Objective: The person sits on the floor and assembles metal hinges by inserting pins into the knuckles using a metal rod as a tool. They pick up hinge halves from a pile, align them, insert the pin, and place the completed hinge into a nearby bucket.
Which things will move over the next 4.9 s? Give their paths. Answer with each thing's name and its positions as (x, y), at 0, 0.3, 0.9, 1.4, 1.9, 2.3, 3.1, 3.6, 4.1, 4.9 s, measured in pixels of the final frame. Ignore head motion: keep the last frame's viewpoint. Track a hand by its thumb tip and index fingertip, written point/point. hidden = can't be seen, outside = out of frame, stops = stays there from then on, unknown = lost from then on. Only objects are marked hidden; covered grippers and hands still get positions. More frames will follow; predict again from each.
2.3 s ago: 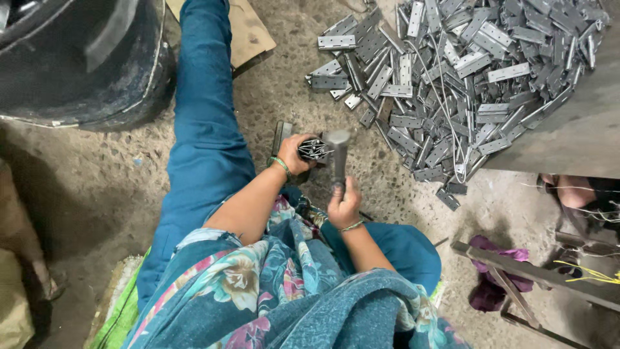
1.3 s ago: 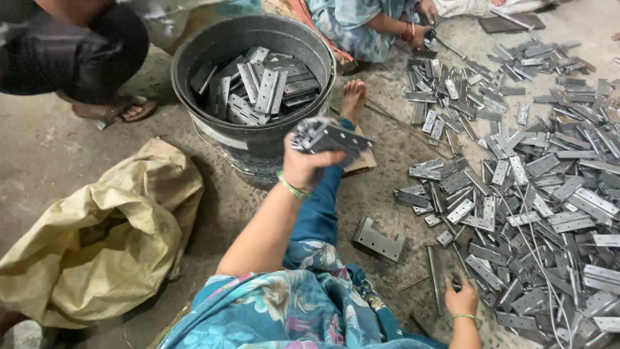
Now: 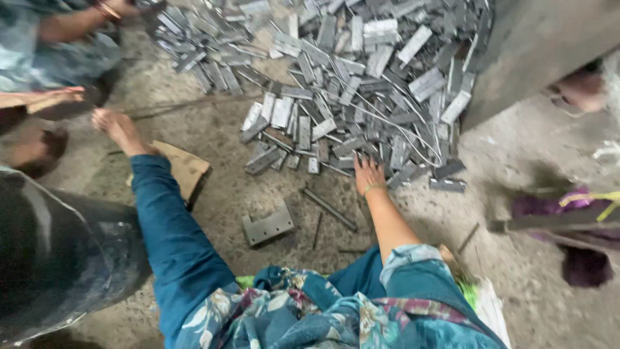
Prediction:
stack of metal hinges: hidden hidden (286, 223) (284, 217) (247, 225) (248, 246) (243, 242) (238, 242) (244, 243) (251, 248)
metal hinge: hidden hidden hidden hidden hidden (380, 149) (324, 173) (272, 238) (272, 238) hidden
left hand: (135, 198)/(110, 192) outside outside outside (244, 222)/(250, 218) (246, 242)/(249, 238) (245, 241)/(245, 234) (254, 242)/(244, 234) (245, 243)/(240, 236) (258, 251)/(256, 243)
right hand: (358, 170)/(357, 151) (346, 166)/(349, 157) (282, 217)/(282, 218) (288, 217)/(291, 211) (264, 228)/(268, 220) (371, 160)/(384, 155) (337, 184)/(338, 176) (276, 245)/(272, 239) (280, 233)/(277, 227) (379, 156)/(395, 146)

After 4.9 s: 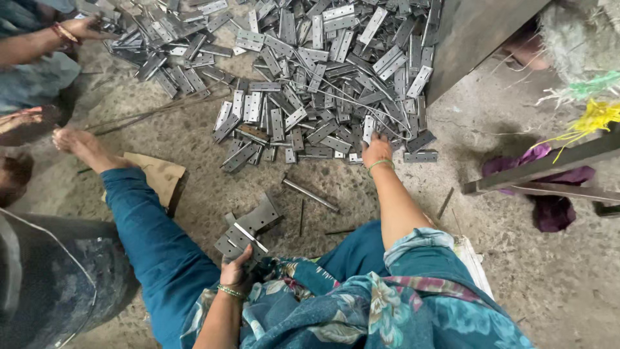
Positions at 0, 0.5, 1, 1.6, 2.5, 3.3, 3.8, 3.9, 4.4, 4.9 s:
stack of metal hinges: (240, 242) (236, 243) (227, 245) (221, 249) (232, 250) (227, 242) (236, 242) (239, 239) (228, 254) (227, 254)
metal hinge: (369, 129) (329, 146) (284, 165) (278, 212) (273, 220) (252, 236) (261, 225) (250, 223) hidden hidden
left hand: (247, 245)/(245, 238) (234, 240)/(237, 234) (227, 246)/(224, 237) (226, 245)/(223, 235) (233, 243)/(229, 236) (247, 241)/(235, 236) (243, 244)/(234, 235) (237, 246)/(233, 236) (230, 247)/(233, 239) (217, 244)/(226, 237)
right hand: (359, 141)/(373, 129) (358, 146)/(367, 139) (296, 177)/(291, 176) (280, 222)/(283, 207) (273, 222)/(273, 217) (264, 239)/(262, 232) (269, 223)/(271, 218) (263, 239)/(263, 229) (357, 153)/(376, 146) (371, 168)/(378, 168)

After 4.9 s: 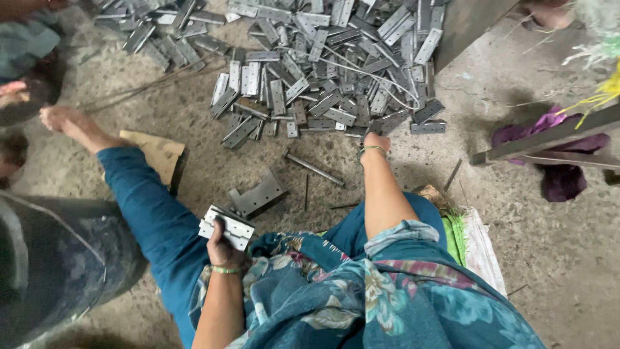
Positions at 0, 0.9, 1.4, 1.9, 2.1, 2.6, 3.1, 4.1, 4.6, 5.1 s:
stack of metal hinges: (227, 228) (213, 226) (216, 223) (226, 222) (233, 226) (229, 220) (225, 222) (226, 222) (226, 214) (226, 216)
metal hinge: (371, 134) (273, 188) (263, 179) (242, 223) hidden hidden hidden hidden hidden hidden
metal hinge: hidden (315, 137) (315, 137) (315, 137) (315, 137) (313, 136) (313, 131) (275, 183) (267, 175) (260, 205)
left hand: (216, 218)/(224, 211) (190, 227)/(207, 211) (195, 225)/(212, 207) (228, 221)/(233, 210) (229, 227)/(236, 213) (230, 224)/(236, 210) (228, 224)/(232, 211) (224, 218)/(228, 207) (234, 212)/(234, 205) (242, 212)/(231, 201)
right hand: (371, 135)/(378, 135) (276, 186)/(278, 185) (276, 181)/(276, 174) (251, 237)/(242, 219) (275, 182)/(275, 165) (327, 144)/(322, 134) (326, 140)/(324, 131) (278, 186)/(280, 186) (277, 181)/(279, 178) (267, 207)/(265, 196)

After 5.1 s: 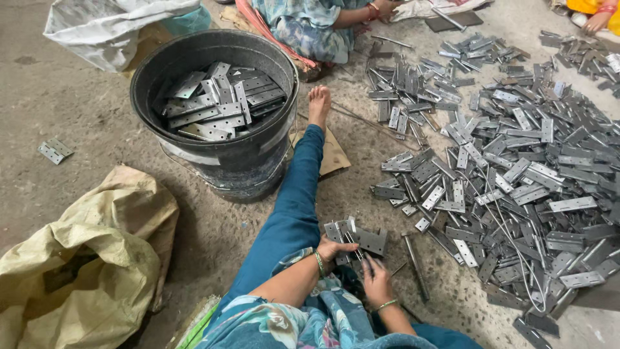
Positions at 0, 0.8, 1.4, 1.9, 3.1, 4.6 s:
metal rod: (416, 268) (416, 268) (416, 268) (415, 260) (384, 243) (402, 242)
stack of metal hinges: (342, 238) (351, 241) (346, 237) (376, 227) (374, 238) (381, 239)
left hand: (356, 246)/(353, 233) (357, 254)/(356, 239) (353, 238)/(356, 232) (382, 241)/(376, 225) (382, 248)/(378, 230) (382, 249)/(377, 230)
right hand: (364, 260)/(366, 252) (379, 261)/(375, 262) (367, 260)/(372, 249) (418, 285)/(425, 277) (390, 254)/(390, 258) (399, 261)/(402, 263)

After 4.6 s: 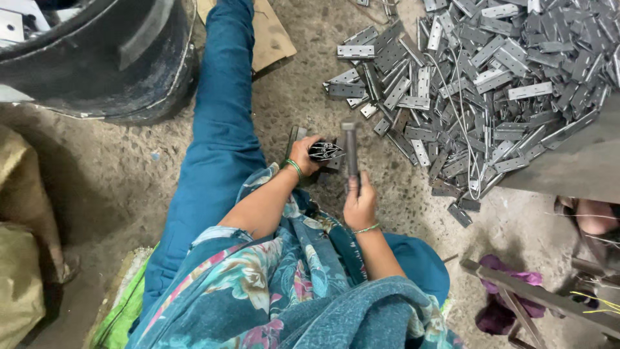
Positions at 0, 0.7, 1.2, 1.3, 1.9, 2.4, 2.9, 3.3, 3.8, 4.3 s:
metal rod: (351, 158) (333, 163) (340, 159) (324, 167) (374, 152) (369, 178) stops
stack of metal hinges: (325, 151) (323, 156) (320, 151) (321, 159) (322, 152) (312, 141) (24, 14) outside outside outside
metal hinge: hidden hidden hidden hidden hidden hidden hidden (378, 157) (313, 158) (322, 165)
left hand: (326, 162)/(322, 141) (325, 164)/(322, 144) (322, 166)/(321, 148) (321, 166)/(321, 149) (319, 159)/(318, 140) (318, 154)/(314, 140) (116, 35)/outside unknown
right hand: (348, 181)/(350, 180) (337, 178)/(341, 178) (335, 182)/(339, 181) (331, 183)/(337, 184) (378, 168)/(384, 168) (387, 172)/(399, 161) (376, 159)/(391, 144) (372, 152)/(376, 150) (319, 152)/(316, 159) (322, 158)/(321, 159)

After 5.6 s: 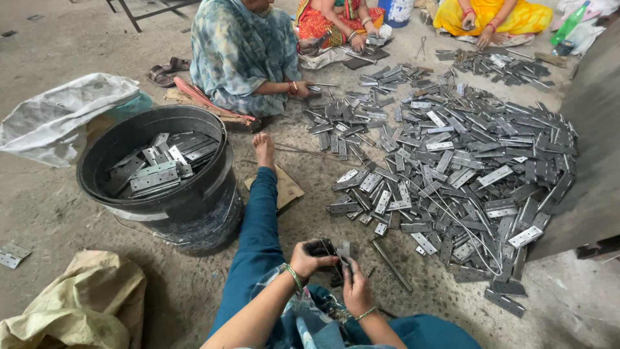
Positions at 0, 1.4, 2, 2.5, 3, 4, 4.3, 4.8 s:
metal hinge: hidden (418, 241) (422, 246) (374, 234) (336, 246) (340, 261) (341, 259) (344, 258)
dark metal hinge: hidden hidden hidden hidden hidden (181, 157) (199, 166) (320, 234)
left hand: (334, 260)/(332, 250) (267, 151)/(252, 147) (296, 152)/(260, 145) (304, 155)/(269, 137) unknown
right hand: (346, 268)/(347, 258) (410, 241)/(411, 240) (419, 257)/(427, 244) (380, 244)/(382, 241) (338, 258)/(335, 260) (337, 264)/(336, 261) (338, 264)/(337, 265) (338, 261)/(335, 251)

